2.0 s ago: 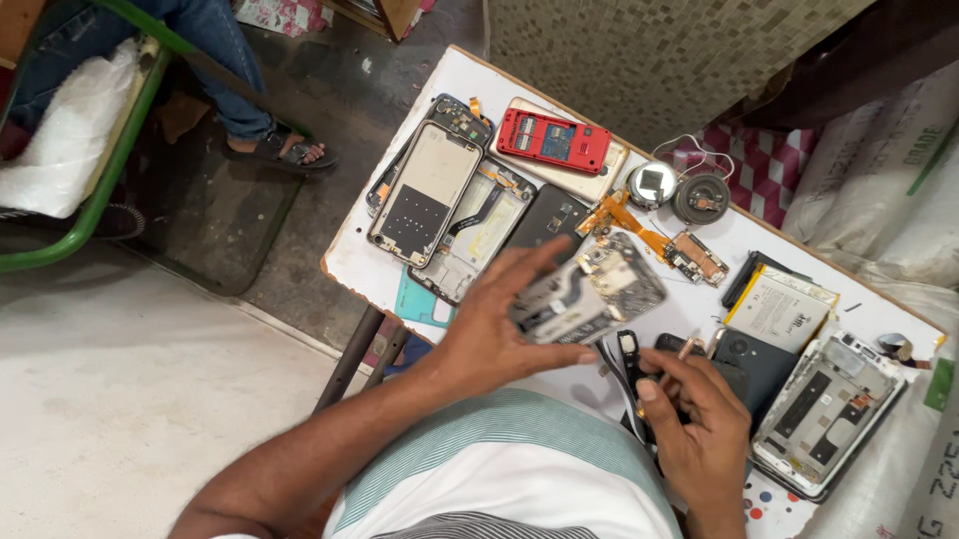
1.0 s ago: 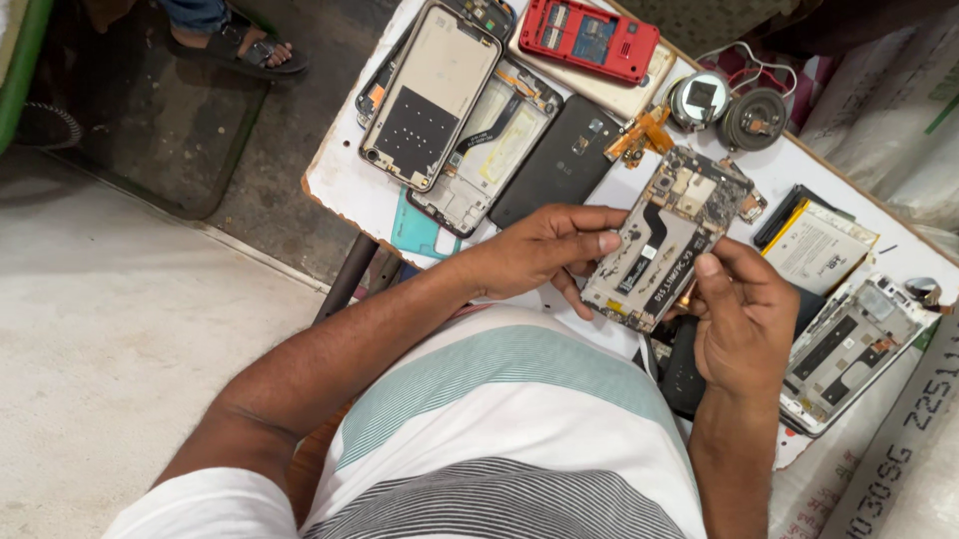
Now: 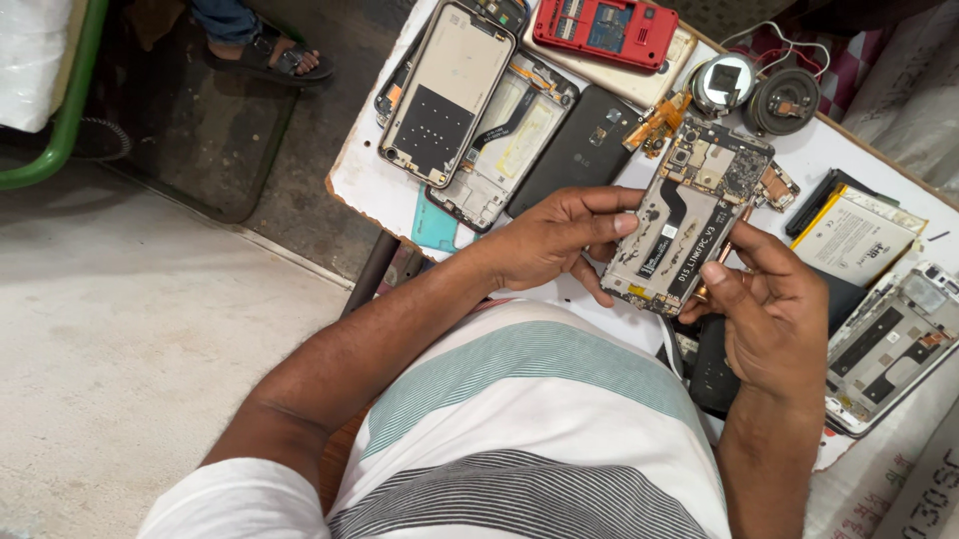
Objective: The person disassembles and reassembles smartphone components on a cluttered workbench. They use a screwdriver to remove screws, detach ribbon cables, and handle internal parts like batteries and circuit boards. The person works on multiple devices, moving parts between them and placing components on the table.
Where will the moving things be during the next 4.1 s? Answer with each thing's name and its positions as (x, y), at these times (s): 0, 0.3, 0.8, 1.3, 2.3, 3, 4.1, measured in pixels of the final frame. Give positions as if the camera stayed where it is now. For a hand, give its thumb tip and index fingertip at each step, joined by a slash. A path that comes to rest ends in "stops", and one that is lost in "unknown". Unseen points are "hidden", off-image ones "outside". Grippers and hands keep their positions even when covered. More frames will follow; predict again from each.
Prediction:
open phone chassis with motherboard: (686, 216) (685, 220) (686, 216) (696, 211) (668, 204) (653, 220) (634, 205)
copper-coloured precision screwdriver: (725, 255) (723, 254) (732, 243) (739, 245) (710, 286) hidden (783, 284)
black labelled ribbon cable with copper back: (700, 252) (698, 256) (701, 250) (709, 246) (691, 226) (685, 237) (673, 212)
left hand: (630, 218)/(668, 202) (628, 222)/(663, 205) (627, 305)/(655, 178) (647, 310)/(671, 267) (637, 246)/(652, 253) (650, 279)/(655, 239) (648, 266)/(653, 239)
right hand: (712, 268)/(713, 223) (710, 272)/(714, 226) (711, 267)/(719, 222) (709, 261)/(720, 219) (659, 300)/(676, 278) (679, 302)/(694, 295) (688, 300)/(733, 272)

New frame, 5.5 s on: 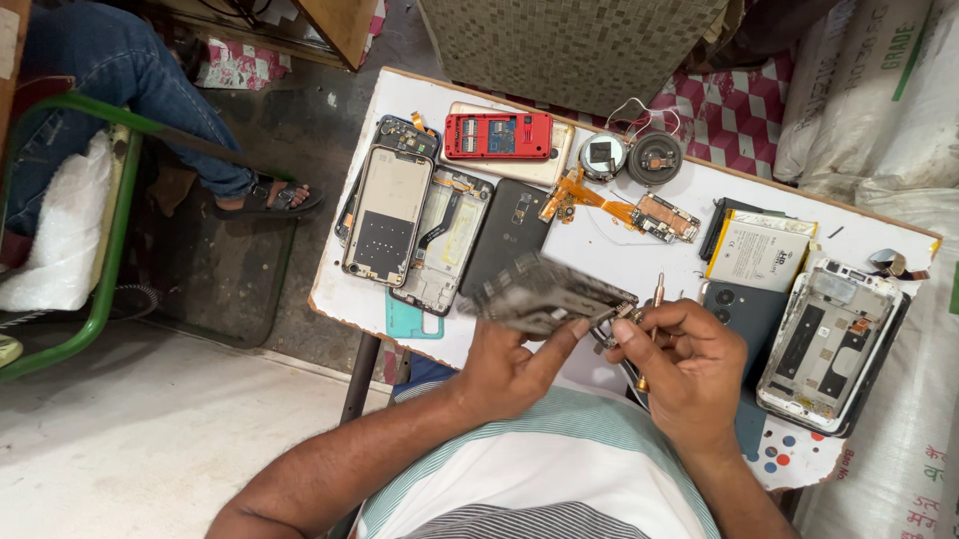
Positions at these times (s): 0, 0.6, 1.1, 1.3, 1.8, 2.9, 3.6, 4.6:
open phone chassis with motherboard: (551, 296) (561, 261) (573, 269) (577, 267) (579, 267) (601, 277) (598, 302) (562, 250)
copper-coloured precision screwdriver: (653, 322) (678, 311) (655, 308) (653, 313) (644, 319) (695, 308) hidden (644, 336)
black labelled ribbon cable with copper back: (584, 287) (595, 267) (605, 275) (608, 275) (608, 279) (632, 290) hidden (600, 324)
left hand: (577, 328)/(588, 313) (574, 317)/(575, 284) (578, 325)/(581, 285) (578, 328)/(583, 287) (575, 329)/(581, 292) (581, 331)/(584, 319) (573, 351)/(569, 346) (584, 352)/(580, 301)
right hand: (625, 330)/(634, 331) (640, 325)/(642, 290) (632, 326)/(625, 310) (637, 323)/(628, 313) (635, 322)/(625, 313) (668, 317)/(669, 307) (876, 272)/(869, 267) (647, 324)/(639, 323)

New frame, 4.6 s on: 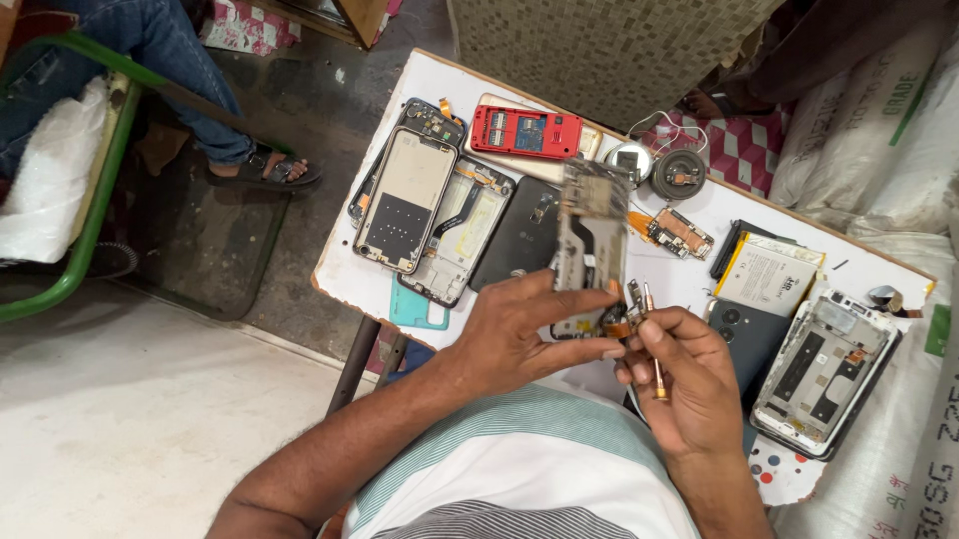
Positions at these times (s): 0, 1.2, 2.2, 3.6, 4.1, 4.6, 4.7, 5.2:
open phone chassis with motherboard: (590, 247) (528, 240) (532, 240) (539, 250) stops
copper-coloured precision screwdriver: (653, 341) (733, 195) (756, 212) hidden (718, 198) (742, 205) (735, 205) (738, 197)
black labelled ribbon cable with copper back: (616, 325) (527, 270) (527, 266) (536, 275) stops
left hand: (604, 351)/(603, 300) (531, 296)/(535, 281) (531, 293)/(534, 275) (537, 303)/(543, 283) stops
right hand: (657, 330)/(649, 328) (686, 213)/(694, 204) (720, 222)/(726, 208) (680, 255)/(676, 225) (687, 255)/(701, 211) (708, 238)/(723, 223) (698, 244)/(718, 219) (698, 260)/(721, 223)

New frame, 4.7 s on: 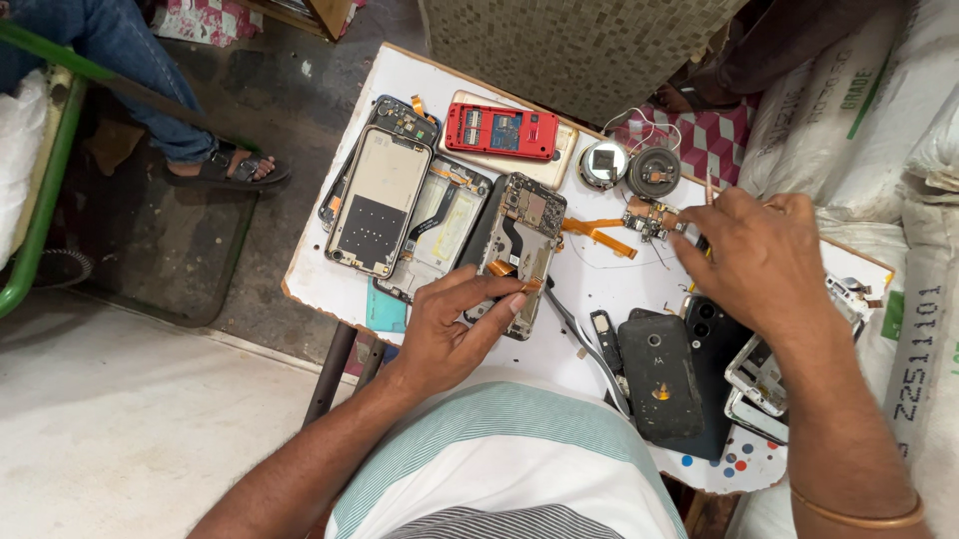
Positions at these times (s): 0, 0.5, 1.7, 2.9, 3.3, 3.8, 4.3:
open phone chassis with motherboard: (515, 253) (521, 256) (534, 267) (465, 246) stops
copper-coloured precision screwdriver: (709, 202) (712, 194) (666, 282) (628, 358) (663, 346) (684, 340) (705, 330)
black labelled ribbon cable with copper back: (514, 275) (518, 279) (524, 295) (594, 371) (609, 379) (619, 344) (622, 337)
small circuit board with copper shield: (653, 217) (670, 236) (694, 222) stops
left hand: (516, 304)/(521, 284) (517, 305)/(524, 287) (523, 324)/(536, 300) (547, 409)/(564, 351) (595, 412)/(596, 387) (566, 346)/(567, 345) (567, 349)/(562, 342)
right hand: (674, 241)/(693, 216) (674, 257)/(696, 219) (595, 325)/(605, 292) (614, 392)/(612, 374) (644, 375)/(643, 365) (665, 357)/(664, 357) (662, 351)/(673, 332)

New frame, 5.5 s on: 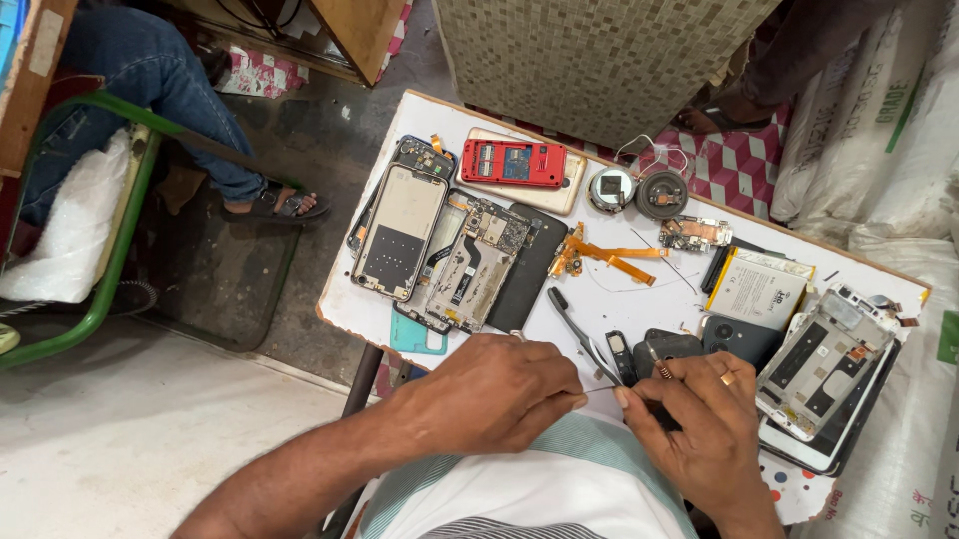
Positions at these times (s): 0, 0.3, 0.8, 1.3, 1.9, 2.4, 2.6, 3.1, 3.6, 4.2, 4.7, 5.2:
copper-coloured precision screwdriver: (665, 374) (669, 386) (675, 421) (679, 402) (666, 371) (672, 377) (681, 380) (701, 376) (700, 408) (709, 367) (656, 364) (689, 346)
black labelled ribbon cable with copper back: (599, 389) (592, 399) (651, 378) (609, 364) (615, 347) (634, 357) (637, 359) (657, 361) (637, 372) (629, 349) (610, 360) (607, 319)
left hand: (576, 406)/(568, 396) (548, 412)/(544, 405) (558, 399)/(574, 321) (608, 361)/(616, 355) (583, 322)/(580, 326) (589, 334)/(613, 319) (603, 362)/(615, 333) (608, 349)/(613, 346) (585, 327)/(574, 357) (583, 358)/(599, 320) (592, 321)/(584, 327) (604, 350)/(609, 348)
right hand: (617, 396)/(640, 387) (625, 406)/(645, 399) (644, 393)/(643, 396) (628, 388)/(650, 368) (641, 391)/(646, 373) (674, 388)/(665, 376) (691, 390)/(680, 374) (693, 397)/(691, 381) (692, 394)/(683, 393) (667, 377)/(672, 362) (637, 390)/(633, 389) (658, 367)/(649, 360)

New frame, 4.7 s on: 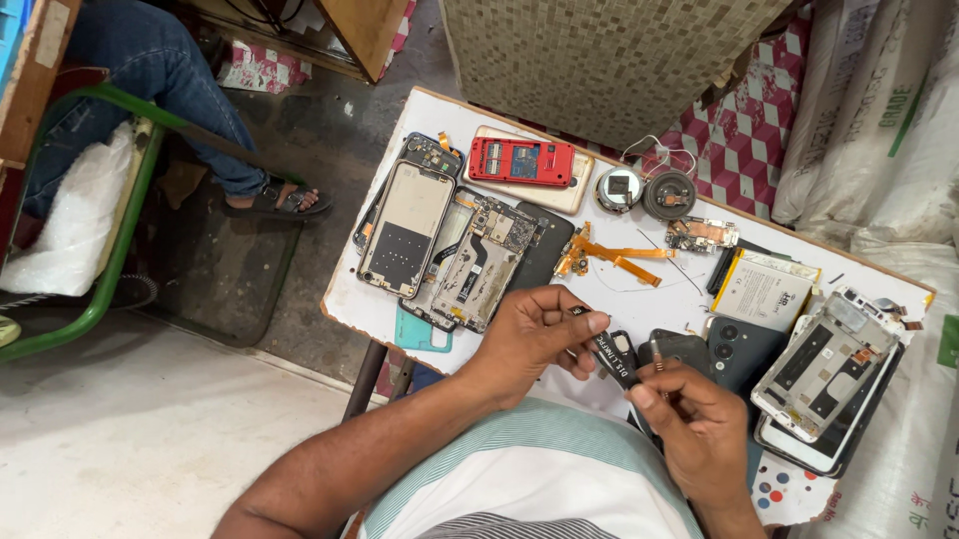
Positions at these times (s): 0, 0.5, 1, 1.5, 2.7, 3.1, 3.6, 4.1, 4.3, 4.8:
copper-coloured precision screwdriver: (659, 365) (693, 348) (682, 335) (684, 359) (691, 348) (661, 357) (655, 349) (657, 373) (654, 365) (649, 362)
black labelled ribbon cable with copper back: (614, 361) (612, 320) (632, 354) (644, 369) (626, 368) (614, 385) (629, 367) (629, 370) (628, 362) (632, 357)
left hand: (598, 321)/(590, 327) (609, 350)/(614, 349) (627, 376)/(607, 389) (628, 377)/(631, 372) (586, 359)/(586, 368) (585, 358)/(594, 373) (575, 344)/(608, 328) (592, 355)/(621, 341) (595, 337)/(622, 313) (621, 365)/(620, 352)
right hand: (640, 391)/(637, 389) (662, 368)/(653, 361) (672, 344)/(669, 331) (659, 376)/(656, 355) (662, 369)/(658, 368) (638, 377)/(626, 357) (645, 375)/(638, 363) (645, 385)/(640, 348) (642, 375)/(638, 331) (663, 363)/(640, 345)

